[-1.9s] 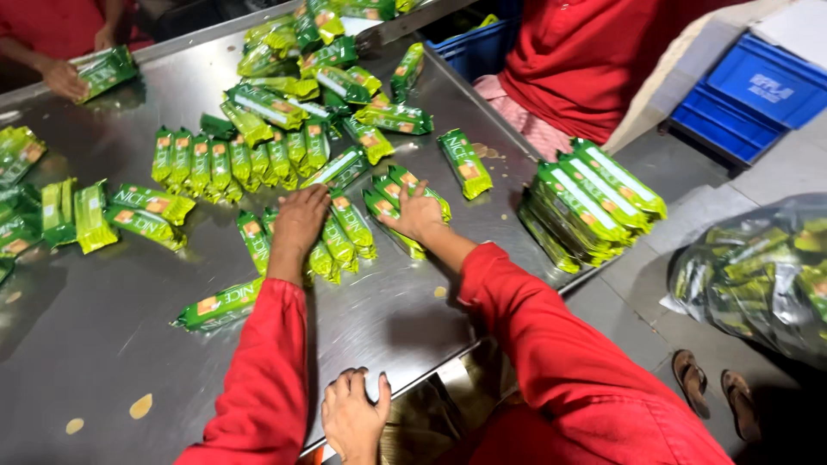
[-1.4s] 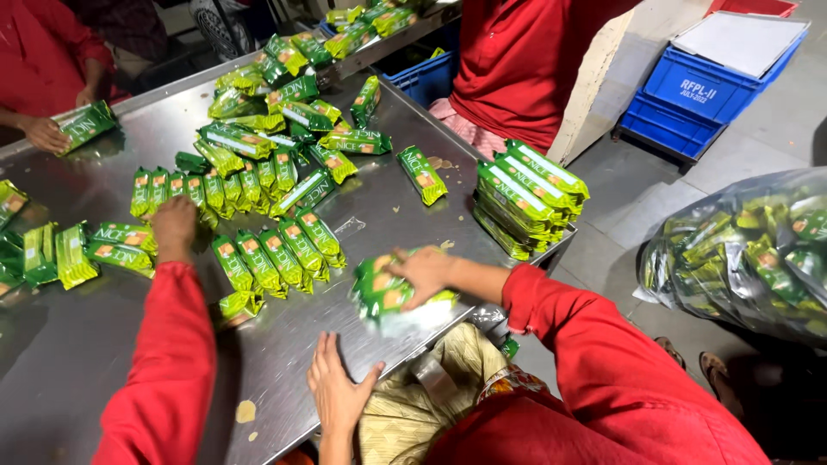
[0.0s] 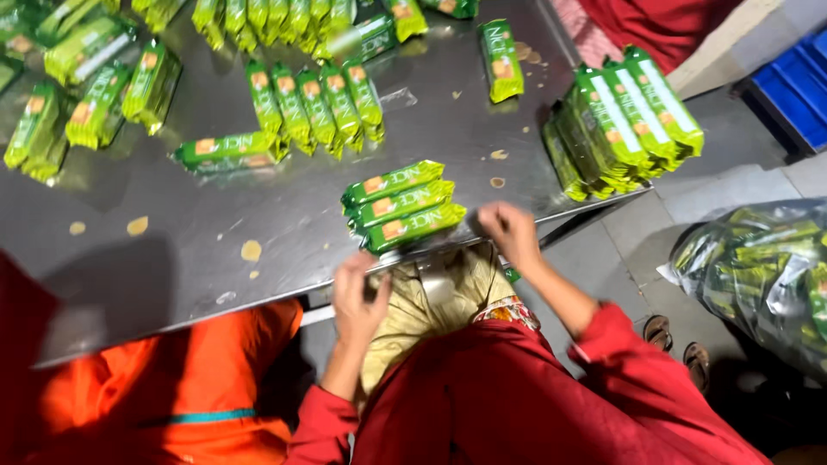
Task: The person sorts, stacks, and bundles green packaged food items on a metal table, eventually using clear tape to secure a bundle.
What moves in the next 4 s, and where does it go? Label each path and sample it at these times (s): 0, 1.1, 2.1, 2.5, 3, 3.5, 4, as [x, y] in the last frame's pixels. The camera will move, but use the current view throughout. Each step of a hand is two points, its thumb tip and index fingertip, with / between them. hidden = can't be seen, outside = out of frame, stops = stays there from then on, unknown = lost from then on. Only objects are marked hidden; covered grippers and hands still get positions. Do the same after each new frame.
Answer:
clear tape roll: [437, 283] [438, 276] [431, 259] [386, 98] [371, 128] [440, 268] [424, 259]
bundle of three green biscuit packs: [403, 207] [403, 207] [414, 207] [401, 184] [409, 188] [409, 173] [386, 183]
left hand: [393, 277]/[377, 259] [447, 294]/[424, 263] [384, 172]/[386, 173] [377, 260]/[424, 239] [395, 229]/[370, 165] [397, 215]/[373, 153] [413, 218]/[380, 159]
right hand: [482, 218]/[476, 213] [423, 213]/[422, 211] [426, 265]/[426, 256] [387, 93]/[386, 89] [358, 137]/[374, 130] [437, 270]/[435, 258] [452, 262]/[445, 255]

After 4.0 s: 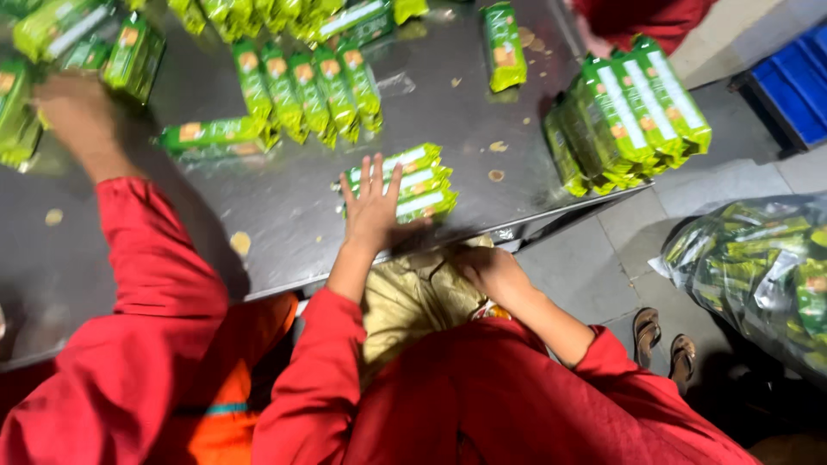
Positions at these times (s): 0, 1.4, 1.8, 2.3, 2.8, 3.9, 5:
bundle of three green biscuit packs: [403, 187] [458, 174] [756, 24] [722, 86] stops
bundle of three green biscuit packs: [333, 92] [333, 92] [333, 92] [333, 92] [348, 54] [398, 173] [395, 189]
left hand: [428, 223]/[396, 160] [373, 223]/[329, 184] [374, 220]/[336, 189] [375, 225]/[342, 196] [364, 214]/[339, 192] [397, 218]/[360, 152] [400, 267]/[395, 257]
right hand: [465, 269]/[458, 260] [452, 220]/[446, 128] [673, 105]/[795, 6] [530, 91]/[561, 72] [316, 69]/[366, 29] [417, 159]/[426, 131] [451, 247]/[456, 241]

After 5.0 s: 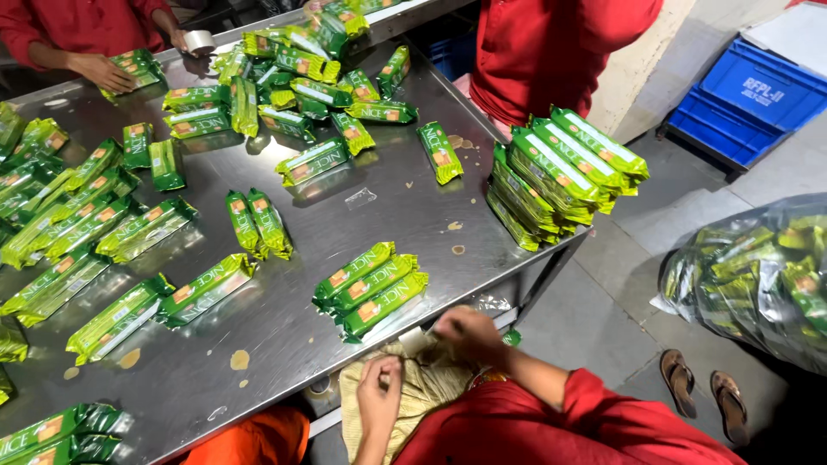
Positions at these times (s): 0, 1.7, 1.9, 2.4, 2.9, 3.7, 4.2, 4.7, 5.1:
clear tape roll: [416, 346] [422, 360] [426, 353] hidden hidden [331, 249] [423, 352] [407, 358] [407, 358]
bundle of three green biscuit packs: [372, 292] [365, 307] [388, 293] [412, 275] [404, 273] [381, 280] [379, 275] [370, 276] [359, 278]
left hand: [395, 361]/[389, 354] [394, 321]/[385, 303] [392, 285]/[366, 258] unknown
right hand: [435, 328]/[439, 321] [340, 282]/[351, 275] [339, 223]/[350, 216] [431, 341]/[445, 345] [394, 333]/[395, 322] [320, 264]/[336, 245] [420, 352]/[421, 346] [433, 338]/[428, 331] [383, 322]/[385, 314]

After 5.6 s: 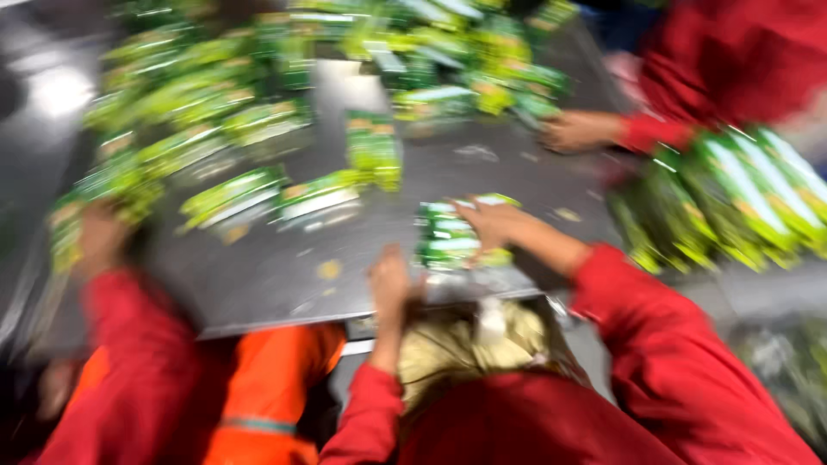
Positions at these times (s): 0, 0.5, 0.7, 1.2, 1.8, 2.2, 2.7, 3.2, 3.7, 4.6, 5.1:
bundle of three green biscuit packs: [756, 187] [756, 187] [756, 187] [756, 187] [756, 187] [715, 184] [547, 175] [533, 201] [556, 196] [479, 191] [476, 196]
bundle of three green biscuit packs: [465, 232] [684, 99] [720, 109] [748, 105] [560, 229] [550, 192] [550, 192] [539, 223] [565, 216] [487, 211] [485, 223]
stack of green biscuit bundles: [659, 217] [659, 217] [659, 217] [659, 217] [659, 217] [659, 217] [659, 217] [659, 217] [655, 225] [622, 187] [622, 187]
left hand: [425, 271]/[394, 243] [413, 272]/[382, 246] [411, 265]/[383, 242] [402, 258]/[379, 238] [527, 252]/[493, 218] [521, 256]/[494, 220] [509, 249]/[484, 221] [514, 213]/[501, 197] [543, 198]/[521, 193] [467, 195]/[458, 189] [463, 200]/[455, 192]
right hand: [474, 270]/[450, 195] [639, 133]/[667, 95] [695, 130]/[707, 114] [717, 144]/[774, 94] [627, 217]/[690, 165] [675, 218]/[736, 130] [530, 189]/[555, 140] [565, 203]/[584, 188] [720, 193]/[719, 197] [488, 138]/[506, 150] [489, 170]/[517, 192]

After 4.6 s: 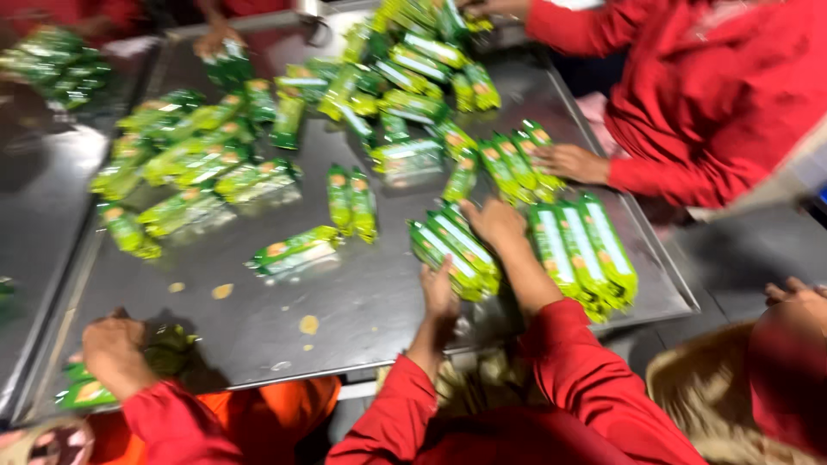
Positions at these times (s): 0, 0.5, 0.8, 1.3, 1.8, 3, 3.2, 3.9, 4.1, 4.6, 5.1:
bundle of three green biscuit packs: [455, 252] [457, 255] [461, 260] [468, 251] [375, 283] [281, 308] stops
bundle of three green biscuit packs: [459, 275] [460, 285] [467, 291] [473, 282] [380, 314] [293, 335] stops
stack of green biscuit bundles: [583, 256] [583, 256] [583, 256] [577, 246] [446, 264] [350, 272] stops
bundle of three green biscuit packs: [498, 171] [498, 171] [498, 171] [498, 171] [498, 171] [487, 174] [469, 208] [462, 257] [465, 266] [469, 272] [475, 269]
left hand: [447, 253]/[440, 246] [444, 258]/[438, 248] [447, 258]/[444, 249] [448, 246]/[454, 241] [353, 283]/[364, 280] [305, 337]/[279, 318] [436, 348]/[431, 322] [476, 302]/[453, 255] [475, 303]/[464, 261] [472, 311]/[443, 241] [476, 314]/[454, 253]
right hand: [460, 202]/[483, 210] [466, 230]/[499, 248] [484, 265]/[510, 262] [623, 231]/[593, 244] [479, 246]/[456, 259] [464, 194]/[506, 160] [466, 242]/[483, 204] [471, 228]/[475, 205] [478, 225]/[479, 205] [520, 236]/[511, 234] [508, 242]/[502, 233]

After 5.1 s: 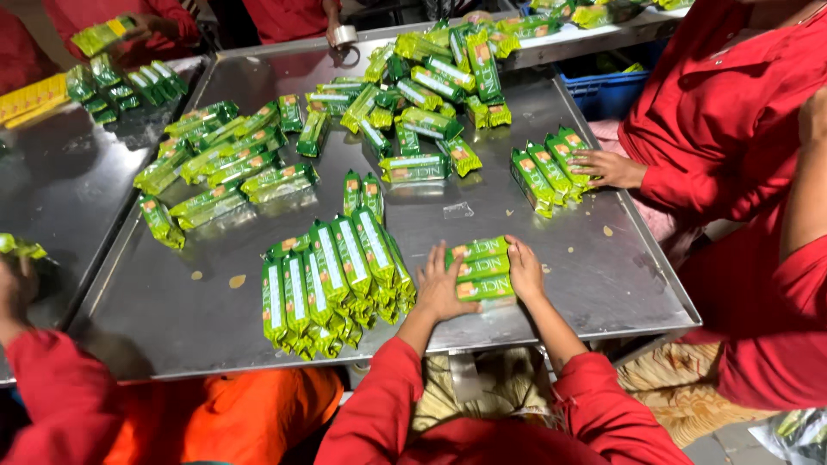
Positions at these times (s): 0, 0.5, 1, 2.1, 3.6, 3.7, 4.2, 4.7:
clear tape roll: [465, 377] [465, 377] hidden [492, 385] [474, 227] [461, 238] [479, 255] [506, 382]
bundle of three green biscuit packs: [479, 270] [482, 273] [482, 289] [482, 289] [482, 289] [482, 289] [490, 306] [496, 290]
left hand: [479, 314]/[459, 253] [485, 316]/[455, 257] [449, 383]/[447, 371] [493, 381]/[486, 360] [461, 354]/[504, 336] [507, 389]/[518, 345] [483, 339]/[465, 278] [483, 331]/[459, 271]
right hand: [513, 246]/[508, 237] [515, 251]/[507, 246] [543, 347]/[534, 341] [483, 337]/[479, 332] [474, 208]/[476, 216] [451, 230]/[466, 231] [471, 250]/[472, 252] [511, 378]/[510, 359]

